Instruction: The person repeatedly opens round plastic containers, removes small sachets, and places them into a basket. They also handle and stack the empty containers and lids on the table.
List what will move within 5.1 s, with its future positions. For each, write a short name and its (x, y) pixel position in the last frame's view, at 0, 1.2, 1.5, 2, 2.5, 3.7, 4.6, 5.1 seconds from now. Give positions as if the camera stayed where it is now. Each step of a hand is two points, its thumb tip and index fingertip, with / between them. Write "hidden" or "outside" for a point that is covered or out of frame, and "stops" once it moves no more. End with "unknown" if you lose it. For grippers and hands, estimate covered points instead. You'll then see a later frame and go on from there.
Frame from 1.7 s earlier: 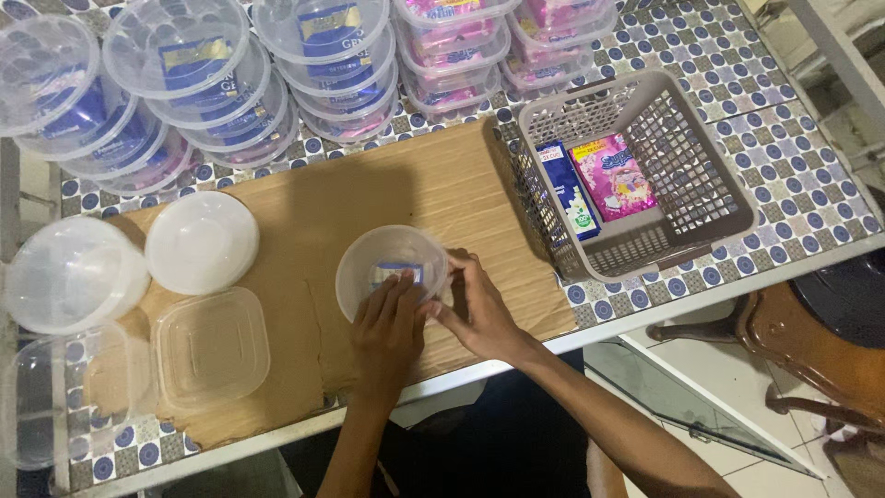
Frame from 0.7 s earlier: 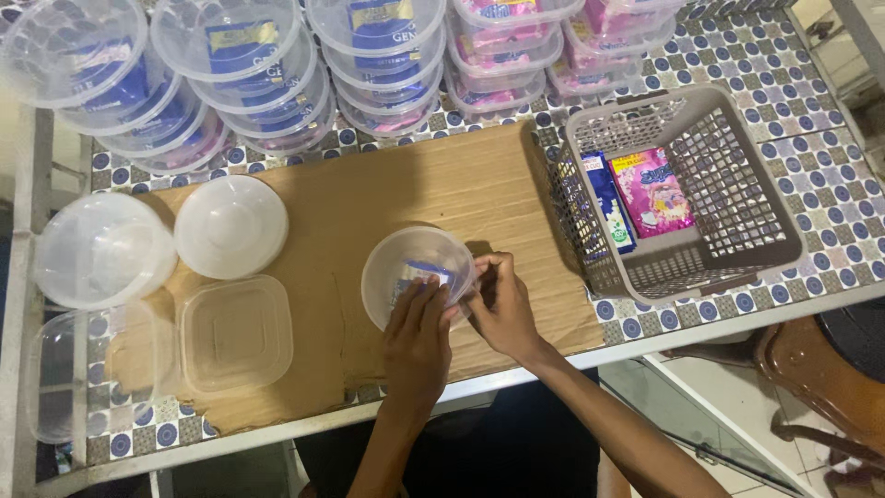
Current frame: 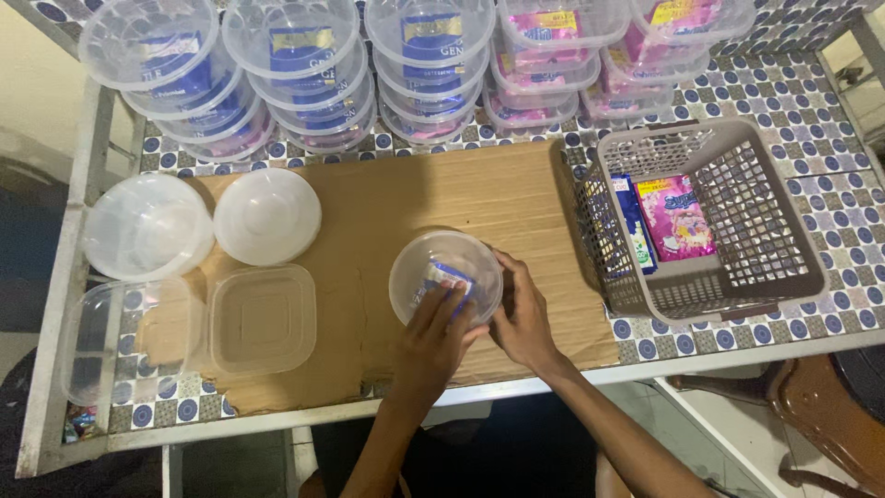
round clear plastic container: (445, 285) (447, 282) (450, 283) (450, 284) (450, 283) (453, 260) stops
round clear plastic lid: (445, 282) (447, 279) (450, 281) (439, 276) (368, 249) stops
blue detergent sachet: (447, 286) (445, 284) (450, 286) (446, 289) (444, 292) (447, 286) (450, 265) (472, 285)
left hand: (488, 332)/(468, 300) (471, 333)/(470, 296) (448, 320)/(453, 290) (402, 315)/(414, 278) (385, 306)/(379, 274) (387, 294)/(365, 278) (444, 316)/(421, 294) (450, 297)/(450, 297)
right hand: (486, 294)/(496, 253) (481, 299)/(493, 253) (479, 297)/(491, 250) (488, 304)/(494, 251) (489, 303)/(497, 250) (475, 284)/(468, 262) (471, 285)/(472, 274) (484, 270)/(484, 250)

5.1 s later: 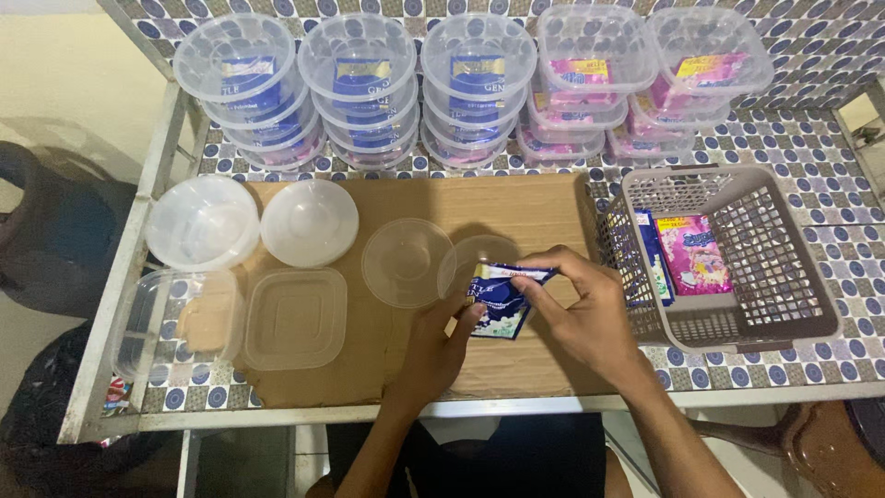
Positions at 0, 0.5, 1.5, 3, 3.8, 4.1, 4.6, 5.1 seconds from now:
blue detergent sachet: (502, 299) (480, 304) (489, 317) (545, 285) (710, 241) (671, 248) (646, 253) (647, 248)
left hand: (480, 308)/(478, 310) (462, 306)/(467, 309) (487, 317)/(484, 304) (513, 292)/(512, 283) (693, 311)/(686, 265) (689, 326)/(666, 282) (690, 316)/(663, 273) (692, 317)/(673, 269)
right hand: (517, 284)/(518, 266) (488, 302)/(492, 294) (495, 297)/(498, 297) (571, 298)/(579, 258) (740, 267)/(759, 218) (689, 267)/(688, 227) (653, 313)/(658, 242) (650, 315)/(650, 241)

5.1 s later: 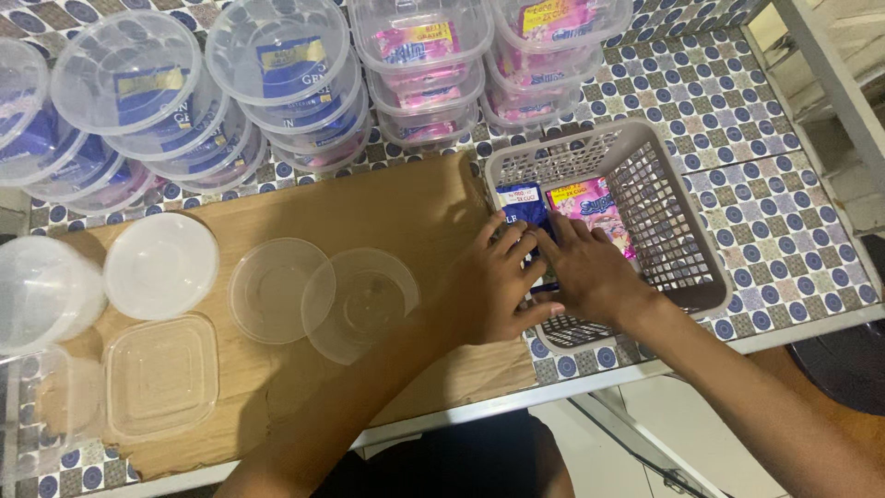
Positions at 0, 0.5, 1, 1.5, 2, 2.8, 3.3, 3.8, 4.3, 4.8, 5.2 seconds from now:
round clear plastic container: (361, 306) (361, 306) (361, 306) (348, 306) (340, 308) (207, 312) (23, 298) outside (0, 306) outside outside
left hand: (560, 313)/(542, 259) (489, 343)/(481, 300) (380, 381)/(377, 342) (327, 387)/(350, 356) (318, 396)/(334, 367) (199, 406)/(204, 376) (36, 394)/(21, 364) outside outside (74, 376)/(40, 355) (239, 363)/(225, 331)
right hand: (538, 303)/(529, 223) (543, 288)/(531, 237) (405, 364)/(390, 332) (385, 380)/(369, 357) (375, 383)/(370, 363) (231, 381)/(214, 367) (79, 356)/(40, 345) (5, 344)/outside (22, 341)/(3, 331) (103, 337)/(79, 325) (256, 313)/(244, 294)

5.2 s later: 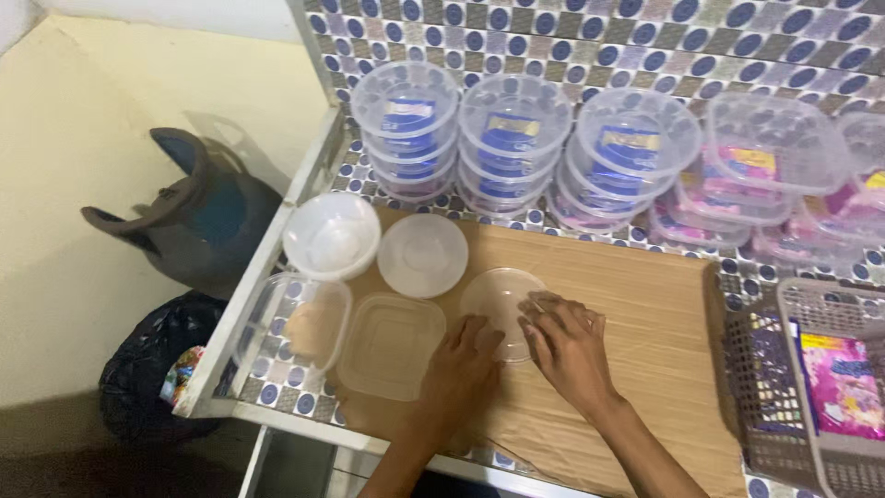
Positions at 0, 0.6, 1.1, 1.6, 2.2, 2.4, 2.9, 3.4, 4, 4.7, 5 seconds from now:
round clear plastic lid: (505, 313) (507, 317) (508, 315) (485, 294) (426, 255) (427, 255) (425, 255) (423, 248) stops
round clear plastic container: (407, 107) (407, 107) (407, 107) (407, 107) (407, 107) (407, 107) (407, 107) (407, 107) (403, 101) (397, 99) (395, 125)
round clear plastic lid: (405, 98) (405, 98) (405, 98) (405, 98) (405, 98) (405, 98) (405, 98) (405, 98) (402, 91) (395, 89) (392, 115)
blue detergent sachet: (409, 118) (409, 118) (409, 118) (409, 118) (409, 118) (409, 118) (409, 118) (409, 118) (406, 111) (400, 111) (399, 139)
left hand: (496, 368)/(500, 336) (493, 375)/(499, 347) (494, 376)/(499, 349) (477, 347)/(468, 317) (411, 313)/(415, 287) (408, 311)/(416, 282) (414, 302)/(416, 276) (428, 279)/(427, 256) (403, 175)/(400, 131) (382, 169)/(382, 128) (375, 194)/(375, 159)
right hand: (527, 332)/(524, 311) (540, 349)/(551, 317) (537, 358)/(549, 316) (515, 339)/(526, 302) (459, 287)/(461, 262) (459, 284)/(461, 257) (457, 289)/(464, 251) (463, 272)/(469, 242) (425, 152)/(410, 135) (413, 132)/(399, 120) (418, 176)/(406, 165)

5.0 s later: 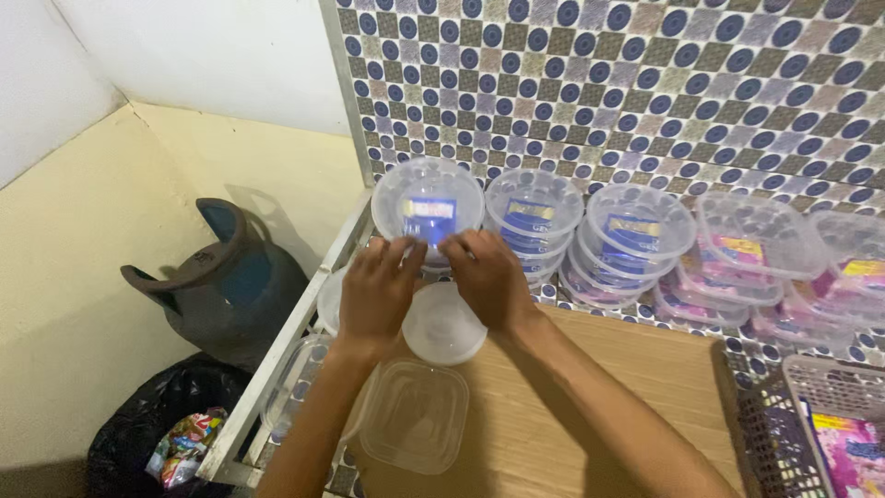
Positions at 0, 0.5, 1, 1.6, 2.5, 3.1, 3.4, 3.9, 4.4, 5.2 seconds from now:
round clear plastic container: (429, 209) (530, 323) (601, 414) (600, 419) (600, 418) (605, 420) (607, 418) (599, 421) (601, 418) (608, 424)
round clear plastic lid: (427, 201) (531, 317) (603, 412) (602, 417) (605, 416) (617, 420) (620, 419) (607, 420) (610, 417) (616, 423)
blue detergent sachet: (430, 220) (525, 332) (593, 425) stops
left hand: (416, 272)/(421, 244) (509, 397)/(526, 367) (582, 483)/(602, 463) (600, 490)/(618, 467) (601, 480)/(618, 455) (620, 464)/(629, 454) (615, 464)/(631, 450) (608, 482)/(614, 464) (596, 472)/(619, 455) (612, 479)/(636, 454)
right hand: (454, 259)/(446, 249) (562, 394)/(566, 384) (627, 487)/(634, 480) (612, 484)/(695, 437) (617, 480)/(670, 425) (613, 475)/(673, 428) (617, 476)/(673, 425) (623, 464)/(662, 422) (627, 465)/(651, 421) (622, 465)/(650, 429)

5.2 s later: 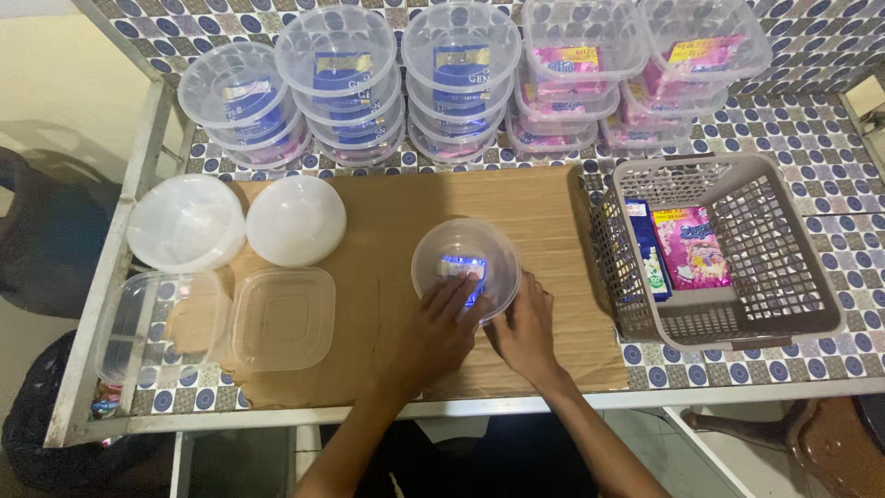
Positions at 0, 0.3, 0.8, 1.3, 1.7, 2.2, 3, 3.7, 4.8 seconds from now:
round clear plastic container: (466, 273) (461, 279) (457, 274) (458, 270) (449, 266) (442, 262) (469, 277) (462, 270) (462, 270)
round clear plastic lid: (466, 270) (461, 276) (451, 263) (455, 264) (448, 259) (393, 235) (396, 267) (387, 266) (387, 266)
left hand: (471, 319)/(485, 291) (473, 321)/(480, 295) (436, 301)/(449, 276) (461, 315)/(463, 288) (427, 307)/(425, 276) (384, 294)/(384, 289) (388, 302)/(374, 323) (460, 329)/(433, 294) (451, 290)/(455, 305)
right hand: (486, 304)/(506, 265) (480, 310)/(524, 254) (477, 310)/(512, 248) (475, 308)/(499, 257) (464, 320)/(490, 268) (467, 316)/(482, 278) (504, 291)/(508, 262) (501, 282)/(504, 269) (482, 305)/(491, 301)

